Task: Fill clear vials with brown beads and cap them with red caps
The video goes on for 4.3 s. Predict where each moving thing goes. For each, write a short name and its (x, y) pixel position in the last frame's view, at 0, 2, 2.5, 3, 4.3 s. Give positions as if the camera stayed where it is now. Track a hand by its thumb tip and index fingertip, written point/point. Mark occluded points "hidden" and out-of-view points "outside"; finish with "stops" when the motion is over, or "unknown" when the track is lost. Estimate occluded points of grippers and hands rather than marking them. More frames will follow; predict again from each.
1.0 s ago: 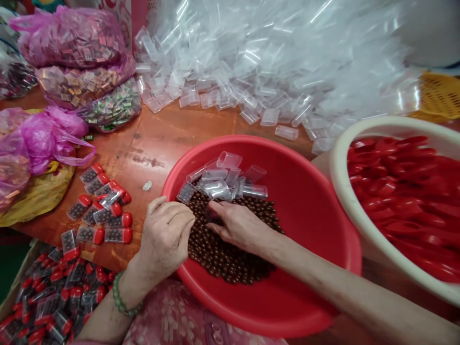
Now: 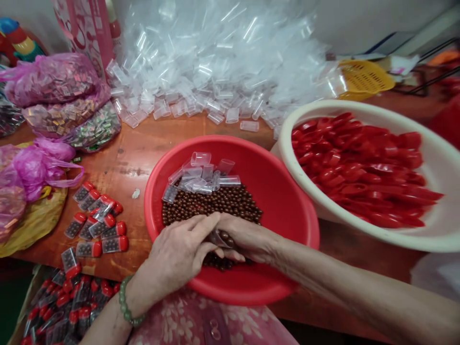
clear plastic vial: (223, 240) (224, 241) (217, 225) (211, 223) (201, 227)
red plastic cap: hidden hidden hidden (287, 201) (237, 208)
left hand: (211, 244)/(218, 215) (239, 260)/(232, 227) (236, 247)/(230, 221) (237, 238)/(229, 224) (223, 232)/(217, 224)

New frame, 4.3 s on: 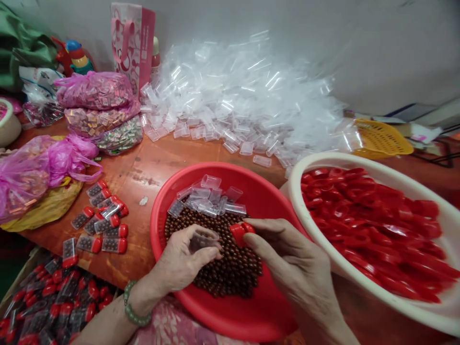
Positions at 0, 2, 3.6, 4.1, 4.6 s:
clear plastic vial: (203, 242) (87, 241) (82, 258) stops
red plastic cap: (241, 232) (91, 237) (91, 264) stops
clear plastic vial: hidden hidden (224, 264) (226, 255) (215, 241)
left hand: (224, 251)/(219, 242) (108, 231)/(103, 209) (204, 266)/(220, 251) (222, 256)/(239, 253) (214, 245)/(227, 236)
right hand: (240, 236)/(237, 227) (344, 211)/(340, 214) (207, 247)/(207, 248) (226, 239)/(221, 246) (366, 212)/(376, 206)

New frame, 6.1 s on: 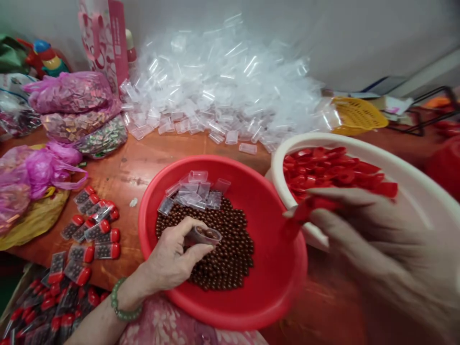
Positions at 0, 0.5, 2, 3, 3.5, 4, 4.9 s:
clear plastic vial: (204, 236) (198, 241) (184, 234) (190, 242) (185, 244) (178, 242) (174, 243)
red plastic cap: (296, 220) (230, 223) (207, 231) (222, 233) (194, 229) (192, 229) (189, 227)
left hand: (211, 246)/(213, 238) (214, 249)/(213, 244) (206, 239)/(203, 219) (212, 252)/(211, 243) (214, 258)/(212, 250) (212, 253)/(202, 253) (193, 228)/(205, 248)
right hand: (315, 212)/(309, 193) (238, 223)/(225, 210) (207, 240)/(200, 224) (229, 240)/(214, 228) (200, 234)/(190, 228) (186, 262)/(188, 225) (186, 249)/(186, 222)

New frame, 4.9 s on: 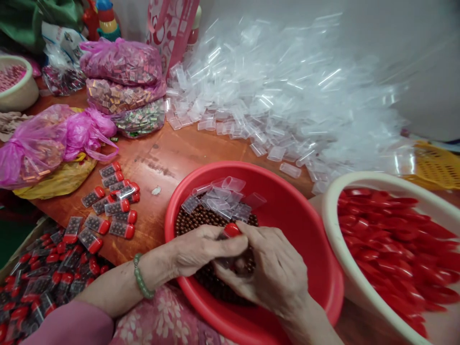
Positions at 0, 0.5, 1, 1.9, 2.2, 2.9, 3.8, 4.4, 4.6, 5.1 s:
clear plastic vial: (229, 243) hidden hidden (100, 202) stops
red plastic cap: (231, 230) (209, 259) (104, 187) (111, 200) stops
clear plastic vial: hidden hidden hidden (247, 209) (239, 231) (226, 256) (232, 255) (224, 249) (222, 249) (228, 244)
right hand: (217, 250)/(231, 223) (224, 279)/(215, 255) (244, 210)/(245, 211) (249, 210)/(243, 207) (230, 232)/(232, 233) (215, 240)/(212, 244) (252, 273)/(244, 253) (238, 259)/(252, 265) (239, 264)/(241, 267) (242, 261)/(241, 260)

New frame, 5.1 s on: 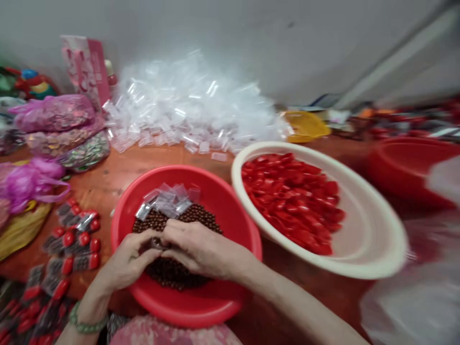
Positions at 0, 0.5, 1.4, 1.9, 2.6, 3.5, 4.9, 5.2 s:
clear plastic vial: (156, 243) (157, 249) (159, 251) (132, 250) (121, 246) (121, 260) (111, 266) (98, 261)
red plastic cap: hidden hidden hidden hidden (140, 245) (127, 253) (109, 258) (104, 252)
left hand: (160, 250)/(168, 242) (163, 256)/(170, 247) (172, 259)/(174, 252) (162, 255)/(163, 239) (153, 238)/(153, 231) (164, 254)/(165, 254) (170, 274)/(163, 274) (164, 266)/(161, 266)
right hand: (163, 253)/(163, 253) (163, 262)/(164, 256) (263, 186)/(276, 188) unknown

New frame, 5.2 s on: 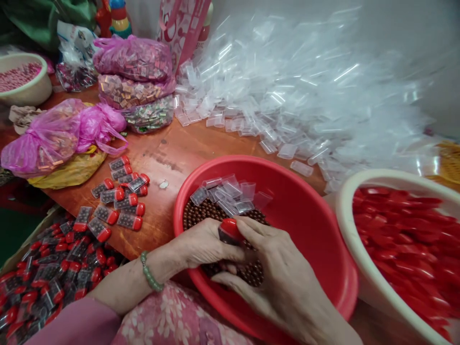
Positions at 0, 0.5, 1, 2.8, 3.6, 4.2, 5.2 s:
clear plastic vial: (229, 237) (224, 233) (223, 243) (208, 248) (105, 200) stops
red plastic cap: (232, 228) (225, 224) (230, 224) (214, 236) (116, 200) stops
clear plastic vial: hidden hidden hidden hidden (233, 204) (247, 226) (243, 252)
left hand: (275, 268)/(247, 261) (271, 263)/(245, 260) (226, 197)/(244, 243) (234, 245)/(229, 255) (165, 208)/(167, 199) (208, 224)/(213, 227) (245, 265)/(257, 231)
right hand: (219, 268)/(232, 224) (222, 251)/(228, 217) (220, 244)/(228, 211) unknown

